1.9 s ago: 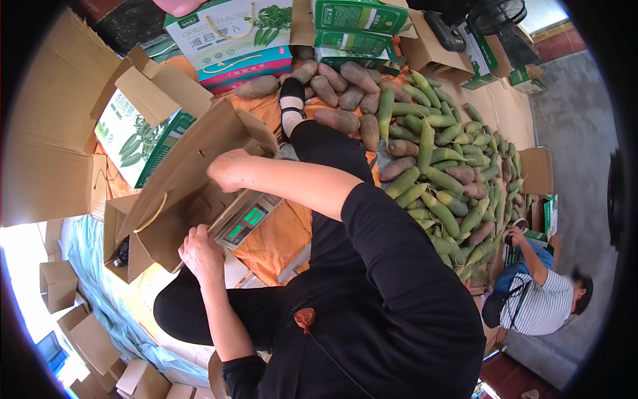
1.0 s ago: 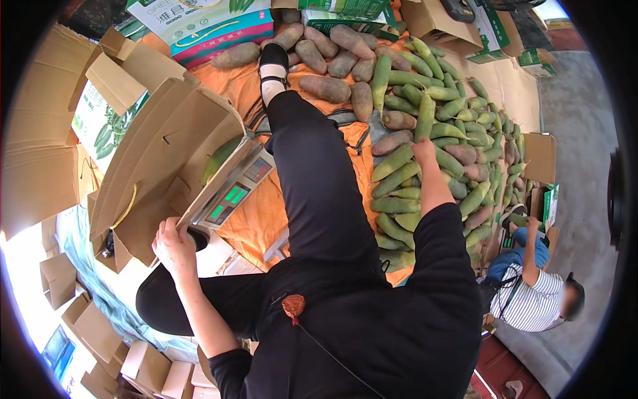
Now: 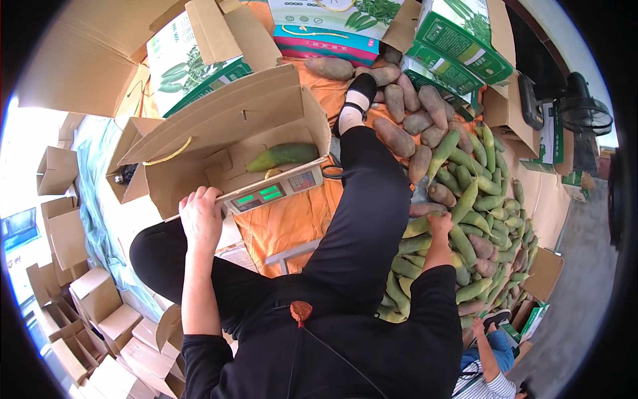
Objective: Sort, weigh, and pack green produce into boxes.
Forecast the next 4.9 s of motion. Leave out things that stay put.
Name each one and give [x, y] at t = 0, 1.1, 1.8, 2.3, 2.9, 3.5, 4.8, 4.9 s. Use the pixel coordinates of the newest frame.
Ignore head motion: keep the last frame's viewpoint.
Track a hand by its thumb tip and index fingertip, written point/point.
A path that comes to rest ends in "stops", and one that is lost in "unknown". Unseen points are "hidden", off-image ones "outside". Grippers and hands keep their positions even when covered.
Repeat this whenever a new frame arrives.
cardboard box with yellow rope handles: [231, 145] [233, 149] [229, 149] [233, 141] [231, 139] [237, 140] [219, 150] [219, 150]
green radish: [417, 243] [442, 107] [265, 134] stops
green radish: hidden hidden hidden hidden hidden hidden [260, 131] [241, 144]
right hand: [428, 215]/[444, 212] [474, 140]/[510, 114] [295, 119]/[302, 99] [432, 191]/[434, 187] [417, 282]/[423, 277] [410, 293]/[414, 281] [261, 147]/[274, 104] [236, 155]/[245, 122]

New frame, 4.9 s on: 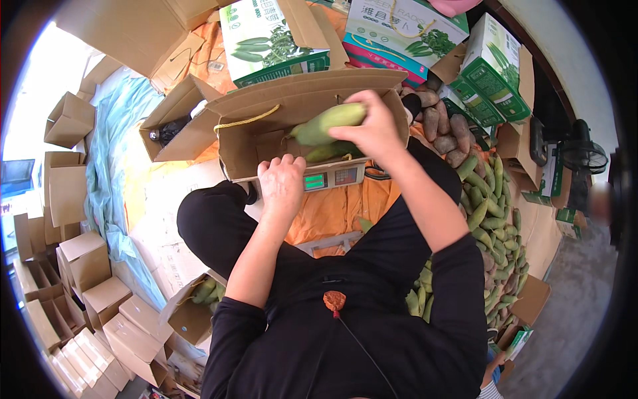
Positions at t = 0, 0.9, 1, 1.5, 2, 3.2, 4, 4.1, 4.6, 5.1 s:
cardboard box with yellow rope handles: [299, 125] [315, 120] [316, 122] [307, 119] [313, 120] [312, 125] stops
green radish: [332, 123] [329, 141] [329, 141] [326, 138] [329, 140] [294, 149] stops
green radish: hidden hidden hidden hidden hidden hidden hidden hidden [413, 275] [428, 258]
left hand: [292, 174]/[298, 170] [290, 173]/[290, 166] [294, 174]/[293, 167] [318, 136]/[319, 122] [326, 151]/[336, 131] [300, 197]/[296, 160] [297, 197]/[300, 154] [290, 197]/[292, 154] [298, 198]/[300, 155] [306, 207]/[302, 164]
right hand: [333, 130]/[346, 105] [463, 194]/[463, 191] [457, 202]/[455, 199] [388, 146]/[392, 135] [361, 169]/[363, 158] [385, 146]/[388, 134] [427, 286]/[427, 290] [427, 279]/[425, 283] [437, 273]/[439, 273] [435, 253]/[441, 249]

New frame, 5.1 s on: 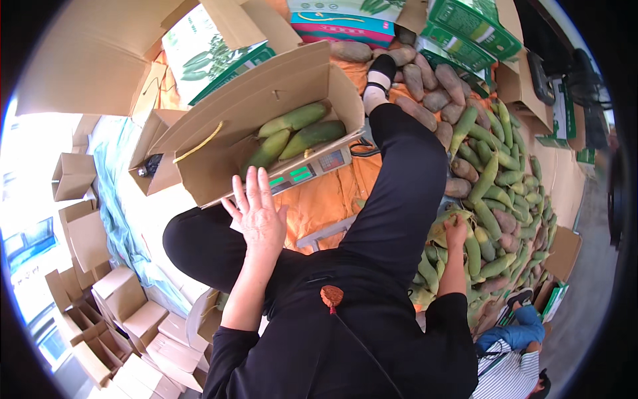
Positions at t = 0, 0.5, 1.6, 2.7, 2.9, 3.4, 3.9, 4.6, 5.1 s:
green radish: [444, 225] [487, 131] [254, 136] stops
green radish: hidden hidden hidden hidden hidden hidden [484, 174] [335, 102] [297, 130]
right hand: [448, 221]/[454, 215] [517, 155]/[524, 142] [462, 113]/[460, 104] [433, 240]/[433, 236] [434, 248]/[433, 248] [440, 233]/[441, 232] [474, 180]/[473, 180] [321, 72]/[317, 66] [287, 101]/[288, 85]

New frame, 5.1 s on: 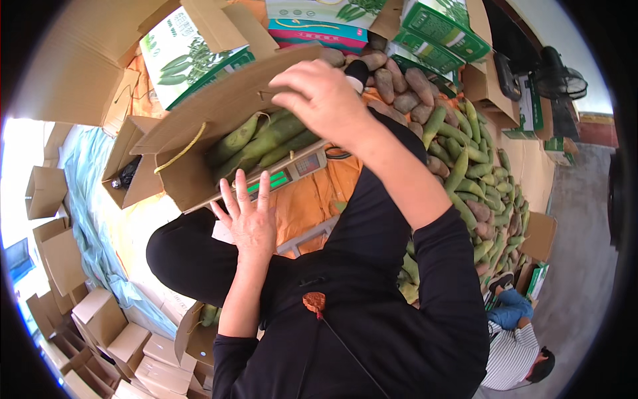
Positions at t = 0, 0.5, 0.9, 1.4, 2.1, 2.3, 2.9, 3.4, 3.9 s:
green radish: hidden [422, 213] [422, 213] [422, 213] [426, 211] [430, 183] [350, 89] [241, 162] [241, 162]
left hand: [270, 210]/[264, 174] [264, 207]/[257, 169] [261, 206]/[253, 170] [258, 208]/[249, 171] [267, 211]/[259, 175] [266, 210]/[254, 173] [258, 208]/[240, 182] [258, 208]/[239, 180] [254, 205]/[236, 175]
right hand: [279, 100]/[280, 85] [429, 139]/[429, 133] [397, 228]/[400, 227] [389, 257]/[396, 246] [401, 220]/[409, 209] [419, 186]/[432, 177] [372, 100]/[402, 62] [351, 111]/[348, 96] [433, 148]/[435, 143]

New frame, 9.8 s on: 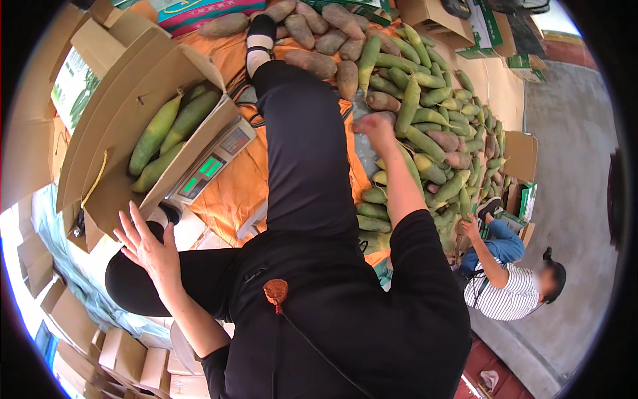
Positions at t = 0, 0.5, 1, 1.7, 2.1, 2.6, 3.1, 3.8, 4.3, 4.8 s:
green radish: hidden [401, 157] [400, 166] [387, 158] [367, 53] [134, 106] [184, 135] stops
right hand: [361, 126]/[362, 121] [403, 174]/[413, 165] [400, 191]/[413, 185] [380, 183]/[388, 178] [366, 98]/[376, 70] [183, 108]/[154, 74] [197, 61]/[196, 42] [214, 55]/[222, 47] [223, 63]/[237, 56] [221, 69]/[242, 62]

